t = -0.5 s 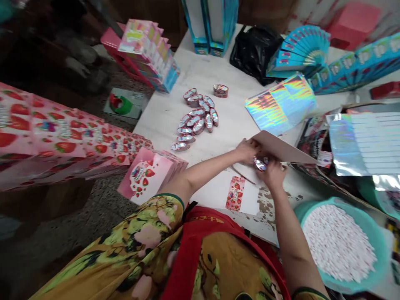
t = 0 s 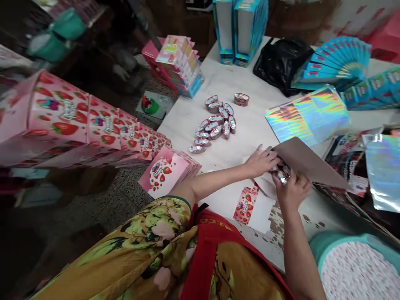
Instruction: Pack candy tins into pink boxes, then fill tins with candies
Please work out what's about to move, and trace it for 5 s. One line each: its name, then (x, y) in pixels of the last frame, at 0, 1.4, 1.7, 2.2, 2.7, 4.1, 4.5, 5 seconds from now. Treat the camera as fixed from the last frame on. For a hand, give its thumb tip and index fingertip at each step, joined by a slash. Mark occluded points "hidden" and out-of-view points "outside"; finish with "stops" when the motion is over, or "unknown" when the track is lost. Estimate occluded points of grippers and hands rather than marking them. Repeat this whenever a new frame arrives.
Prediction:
pink strawberry display box: (284, 173) (277, 171) (277, 171) (277, 171) (277, 171) (274, 175) (266, 177) (268, 175)
bunch of oval candy tins: (224, 127) (233, 146) (231, 148) (247, 172) (282, 182) (288, 191) stops
bunch of oval candy tins: (199, 146) (207, 140) (211, 144) (222, 151) (274, 175) (277, 182) stops
left hand: (267, 162)/(277, 159) (199, 147)/(209, 139) (205, 149)/(212, 143) (213, 156)/(223, 147) (262, 180)/(275, 169) (271, 156)/(271, 149) (260, 156)/(260, 152) (282, 186)/(292, 188)
right hand: (275, 175)/(291, 170) (230, 156)/(237, 145) (228, 158)/(235, 147) (234, 175)/(245, 165) (265, 184)/(278, 177) unknown

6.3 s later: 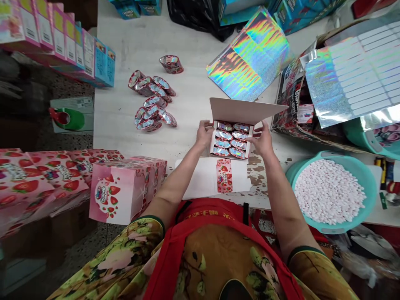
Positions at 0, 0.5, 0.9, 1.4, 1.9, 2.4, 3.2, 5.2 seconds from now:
pink strawberry display box: (231, 137) (231, 147) (231, 142) (231, 142) (230, 143) (232, 142) (232, 144) (232, 137)
left hand: (212, 129)/(211, 120) (225, 148)/(228, 137) (227, 158)/(232, 142) (236, 157)/(246, 150) (235, 161)/(242, 151) (235, 161)/(239, 150) (211, 155)/(207, 156) (225, 138)/(213, 130)
right hand: (246, 133)/(261, 118) (243, 156)/(242, 143) (243, 157)/(241, 147) (258, 165)/(261, 155) (241, 160)/(246, 151) (241, 159)/(246, 151) (241, 159)/(243, 155) (243, 142)/(246, 144)

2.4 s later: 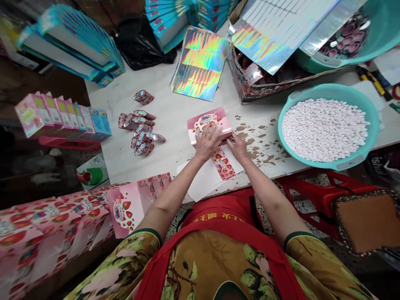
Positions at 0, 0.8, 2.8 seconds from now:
left hand: (219, 141)/(218, 130) (197, 145)/(194, 147) (203, 127)/(193, 127)
right hand: (228, 139)/(229, 131) (227, 138)/(228, 135) (220, 123)/(225, 125)

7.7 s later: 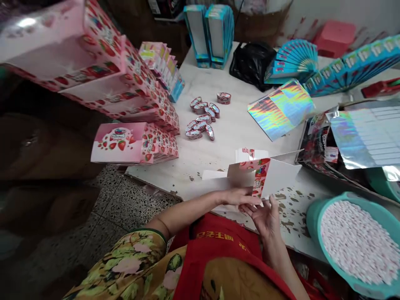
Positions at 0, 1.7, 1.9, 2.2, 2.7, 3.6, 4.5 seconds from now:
pink strawberry display box: (258, 178) hidden (222, 177) (220, 178) (208, 175) (210, 176) (213, 175)
right hand: (269, 196)/(262, 200) (283, 198)/(290, 184) (234, 181)/(239, 176) (212, 188)/(223, 190) (206, 177)/(216, 178) (197, 163)/(206, 168) (205, 167)/(207, 167)

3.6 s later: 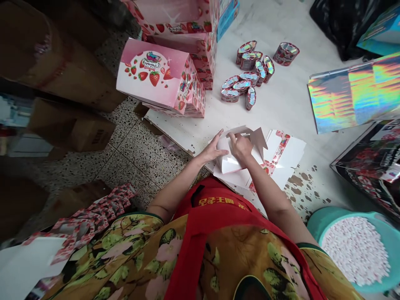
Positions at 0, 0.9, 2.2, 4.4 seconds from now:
pink strawberry display box: (239, 150) (240, 151) (238, 151) (294, 156)
left hand: (230, 151)/(222, 130) (229, 147)/(221, 135) (236, 154)/(238, 134) (271, 170)/(281, 167)
right hand: (229, 132)/(233, 140) (234, 138)/(235, 139) (252, 144)/(255, 133) unknown

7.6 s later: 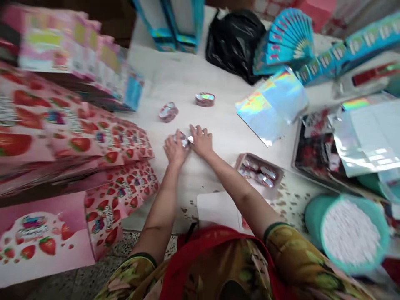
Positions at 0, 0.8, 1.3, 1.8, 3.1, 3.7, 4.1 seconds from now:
pink strawberry display box: (259, 174) (259, 174) (259, 174) (259, 174) (254, 188) (255, 187) (251, 194)
bunch of oval candy tins: (186, 140) (260, 185) (261, 182) (258, 182) (259, 207) (259, 207) hidden
left hand: (188, 146)/(179, 131) (254, 189)/(258, 174) (255, 189)/(264, 170) (251, 190)/(259, 173) (265, 192)/(276, 190) (254, 188)/(243, 170) (245, 179)/(245, 168)
right hand: (192, 142)/(192, 126) (257, 193)/(262, 175) (256, 192)/(263, 174) (253, 187)/(268, 171) (256, 211)/(265, 199) (267, 191)/(289, 178) (268, 194)/(270, 179)

